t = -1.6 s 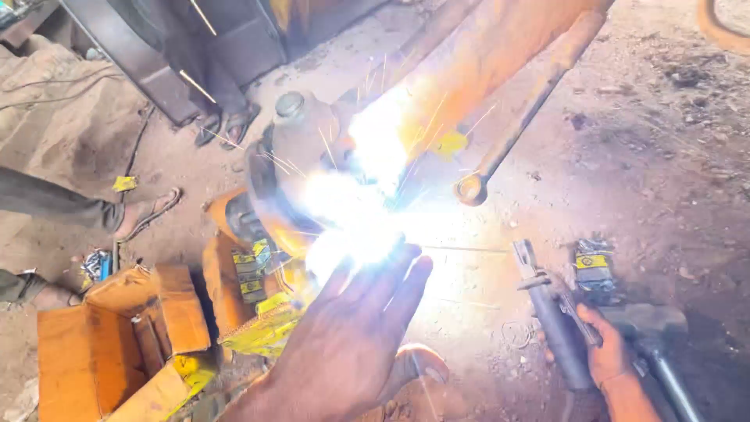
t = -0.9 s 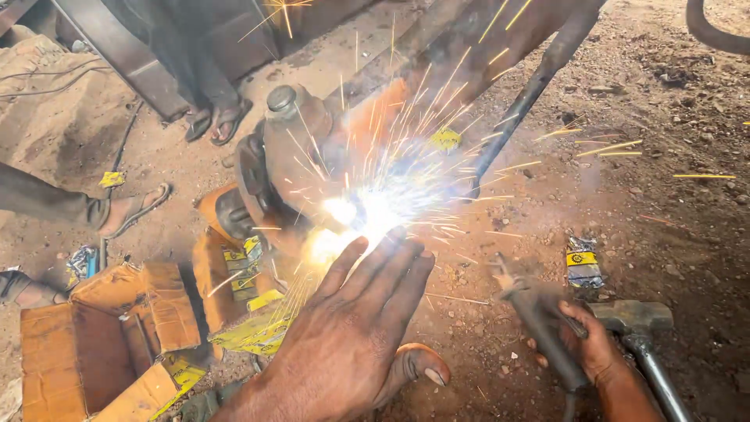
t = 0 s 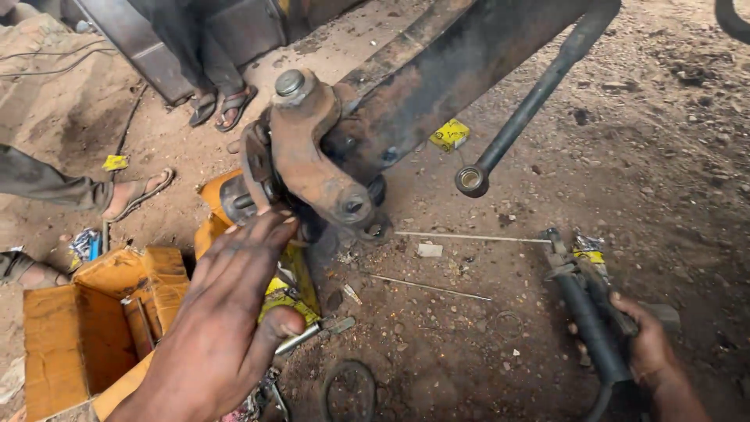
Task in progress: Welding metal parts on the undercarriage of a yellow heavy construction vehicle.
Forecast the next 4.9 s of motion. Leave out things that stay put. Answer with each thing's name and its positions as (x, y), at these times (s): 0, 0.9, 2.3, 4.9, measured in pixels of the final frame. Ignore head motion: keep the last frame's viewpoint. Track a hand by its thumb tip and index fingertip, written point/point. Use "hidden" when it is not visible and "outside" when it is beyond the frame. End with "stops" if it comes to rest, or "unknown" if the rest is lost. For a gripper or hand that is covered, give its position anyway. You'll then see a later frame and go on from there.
welding electrode holder with rod: (589, 314) (550, 306) (601, 312) hidden
left hand: (308, 314)/(283, 223) (337, 320)/(315, 220) (337, 388)/(315, 259) (115, 109)/(212, 89)
right hand: (615, 296)/(575, 304) (578, 291)/(544, 291) (625, 293)/(591, 301) unknown

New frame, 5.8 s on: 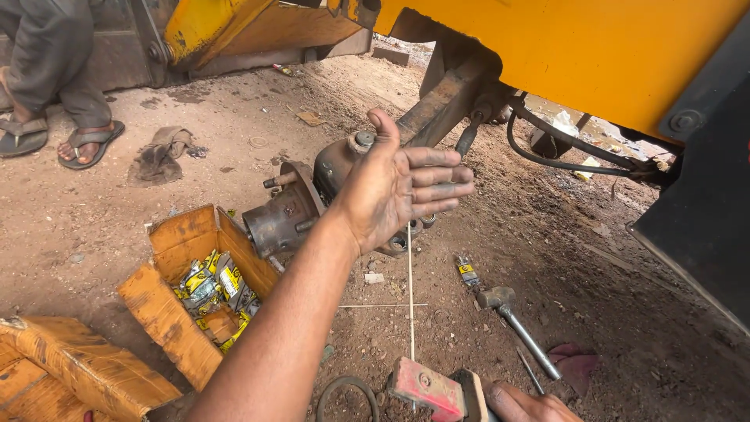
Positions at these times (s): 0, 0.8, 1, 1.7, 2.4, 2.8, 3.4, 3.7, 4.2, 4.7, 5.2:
welding electrode holder with rod: (451, 395) (457, 396) (454, 398) (455, 400) (451, 400) (454, 401) (463, 390) (483, 370) (509, 385) (467, 402) (460, 402)
left hand: (376, 115)/(457, 158) (400, 122)/(482, 172) (407, 127)/(485, 177) (344, 100)/(443, 142) (405, 127)/(492, 182) (430, 136)/(508, 192) (430, 135)/(515, 197) (403, 106)/(511, 166) (306, 78)/(428, 105) (346, 87)/(455, 130) (415, 109)/(511, 173)
right hand: (493, 403)/(476, 375) (498, 407)/(484, 385) (497, 408)/(485, 385) (500, 417)/(489, 392) (502, 410)/(483, 384) (499, 419)/(477, 385) outside/(480, 366) (511, 416)/(501, 358) outside/(534, 363) (531, 414)/(508, 390) outside/(481, 376)

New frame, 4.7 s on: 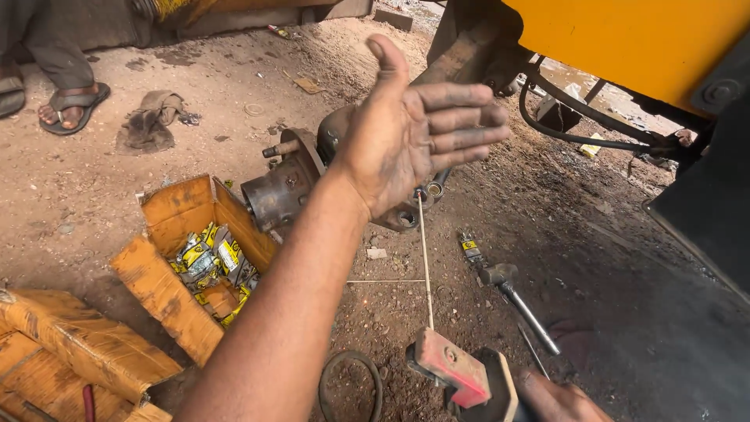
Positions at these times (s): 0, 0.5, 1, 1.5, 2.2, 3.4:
welding electrode holder with rod: (471, 380) (468, 381) (458, 369) (534, 332) (500, 367) hidden
left hand: (371, 36)/(486, 94) (449, 65)/(544, 143) (499, 80)/(582, 150) (439, 30)/(573, 105) (441, 35)/(556, 113) (380, 53)/(493, 102)
right hand: (536, 393)/(512, 369) (508, 401)/(489, 355) (490, 403)/(486, 353) (554, 372)/(554, 320) (516, 384)/(515, 339) unknown

